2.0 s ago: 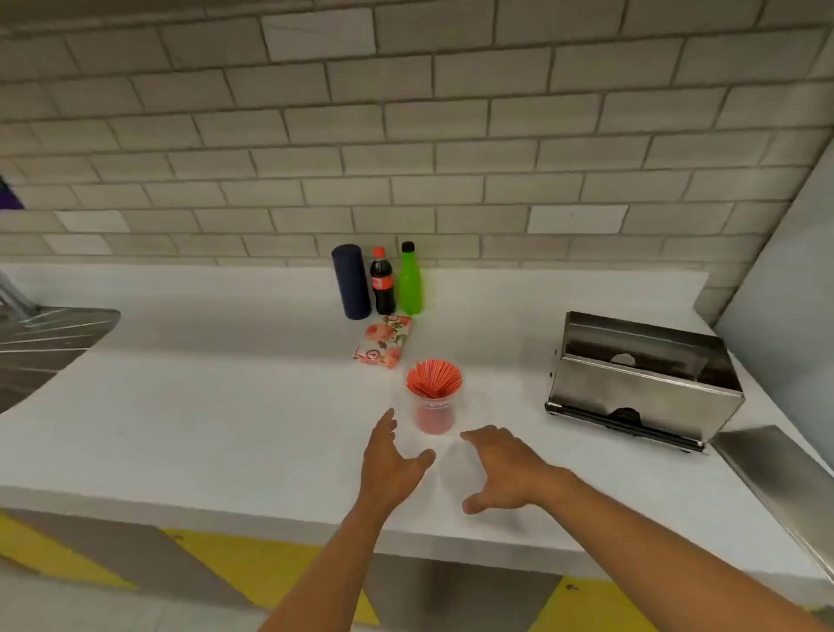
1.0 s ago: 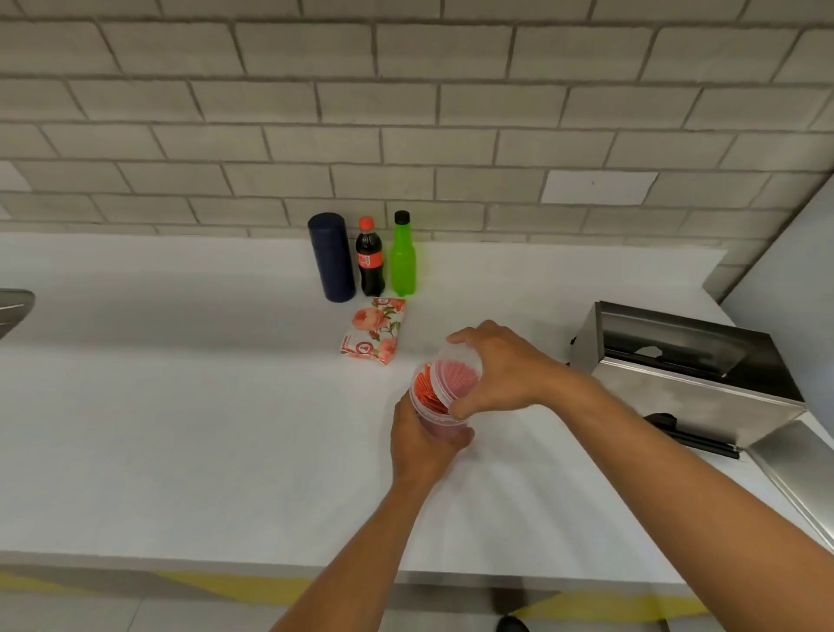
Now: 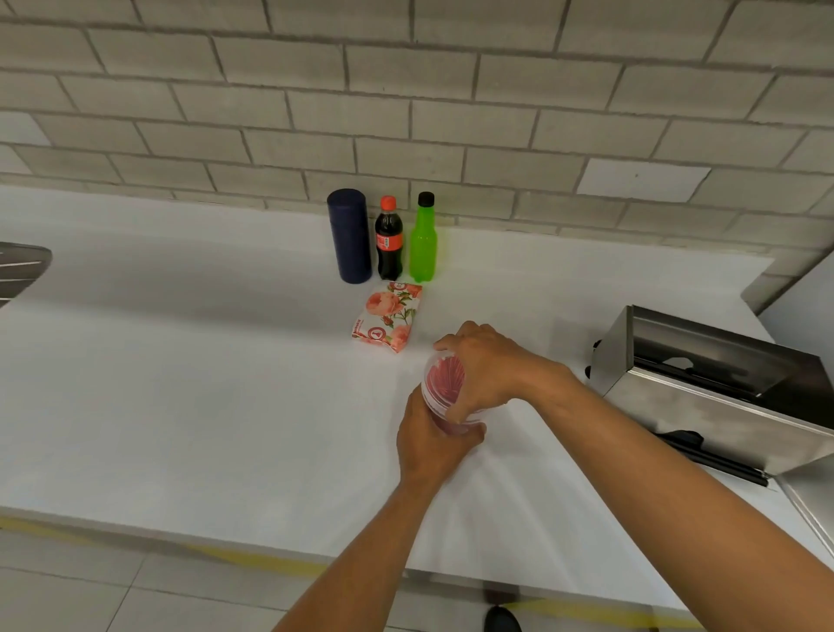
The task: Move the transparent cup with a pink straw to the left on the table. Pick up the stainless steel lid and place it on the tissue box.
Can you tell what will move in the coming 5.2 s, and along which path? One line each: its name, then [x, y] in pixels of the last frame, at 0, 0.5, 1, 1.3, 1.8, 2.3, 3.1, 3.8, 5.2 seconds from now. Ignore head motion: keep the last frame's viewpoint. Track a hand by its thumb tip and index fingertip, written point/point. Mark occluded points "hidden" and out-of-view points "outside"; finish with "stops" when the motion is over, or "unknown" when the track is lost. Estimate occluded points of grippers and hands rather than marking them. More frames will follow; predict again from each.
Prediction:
stainless steel lid: [811, 495] [811, 495] [811, 495] [811, 495] [811, 495] [811, 495] [811, 495] [811, 495] outside
left hand: [489, 421]/[438, 380] [489, 421]/[439, 382] [487, 417]/[440, 384] [490, 424]/[439, 383] [488, 423]/[440, 386] [490, 424]/[442, 386] [487, 430]/[436, 388] [490, 457]/[436, 398] outside
right hand: [450, 421]/[436, 345] [446, 425]/[440, 345] [430, 419]/[458, 350] [466, 430]/[432, 352] [456, 436]/[442, 343] [454, 436]/[441, 343] [442, 432]/[444, 343] [680, 410]/[674, 361] outside

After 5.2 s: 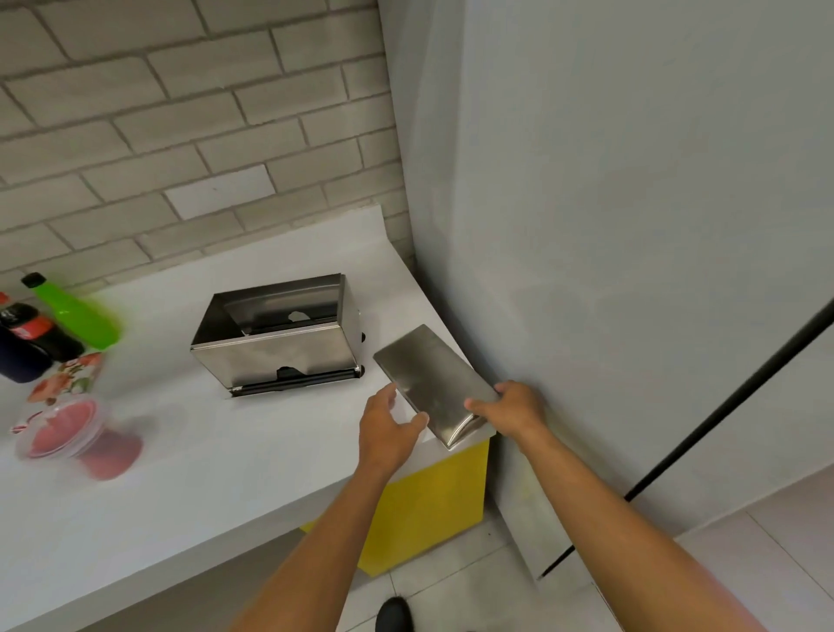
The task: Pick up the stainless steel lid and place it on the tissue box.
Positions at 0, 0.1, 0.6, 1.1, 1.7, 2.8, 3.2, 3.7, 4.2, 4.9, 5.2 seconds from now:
stainless steel lid: [437, 383] [437, 384] [427, 380] [448, 358] [297, 323] [273, 307] [273, 307] [276, 308] stops
left hand: [427, 416]/[397, 387] [426, 412]/[396, 384] [394, 372]/[362, 360] [368, 343]/[349, 334] [238, 377]/[205, 330] [222, 346]/[203, 322] [224, 343]/[200, 318] [224, 344]/[211, 330] [225, 344]/[211, 326] [113, 375]/[84, 349] [53, 432]/outside
right hand: [464, 404]/[482, 404] [464, 406]/[481, 406] [471, 391]/[465, 380] [499, 313]/[501, 300] [342, 271]/[349, 271] [323, 268]/[339, 282] [326, 267]/[347, 283] [326, 267]/[341, 291] [329, 269]/[340, 290] [132, 327]/[135, 299] [77, 401]/[75, 368]

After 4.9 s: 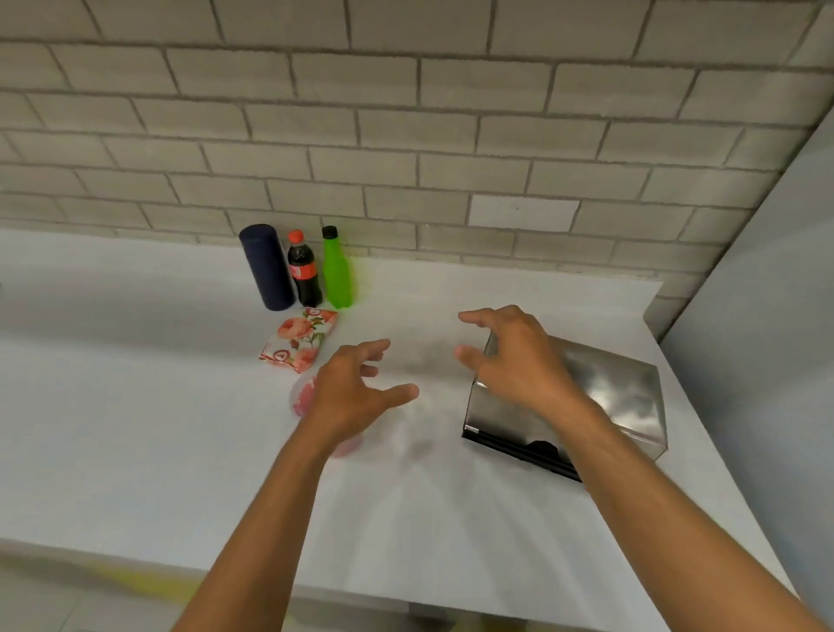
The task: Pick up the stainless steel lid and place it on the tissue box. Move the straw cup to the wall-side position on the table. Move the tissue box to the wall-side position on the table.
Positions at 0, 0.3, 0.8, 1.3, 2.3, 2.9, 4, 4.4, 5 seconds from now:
clear plastic cup of pink straws: [319, 413] [319, 413] [329, 412] [361, 377] [405, 298] stops
clear plastic cup lid: [308, 396] [308, 396] [326, 397] [361, 363] [405, 284] stops
stainless steel lid: [599, 388] [599, 388] [599, 388] [599, 388] [599, 388] [599, 388] [599, 388] [574, 375] [550, 316]
stainless steel tissue box: [567, 414] [567, 414] [567, 414] [567, 414] [567, 414] [567, 414] [567, 414] [561, 413] [542, 349]
left hand: [417, 386]/[389, 338] [343, 413]/[302, 354] [347, 445]/[303, 393] [377, 399]/[341, 355] [403, 319]/[392, 282] [409, 329]/[375, 294] [538, 449]/[489, 381] [530, 414]/[489, 360] [513, 347]/[480, 301]
right hand: [459, 347]/[461, 314] [376, 395]/[377, 354] [336, 408]/[359, 373] [371, 368]/[380, 348] [417, 283]/[430, 277] [418, 279]/[440, 273] [628, 457]/[666, 392] [601, 451]/[640, 396] [574, 376]/[596, 331]

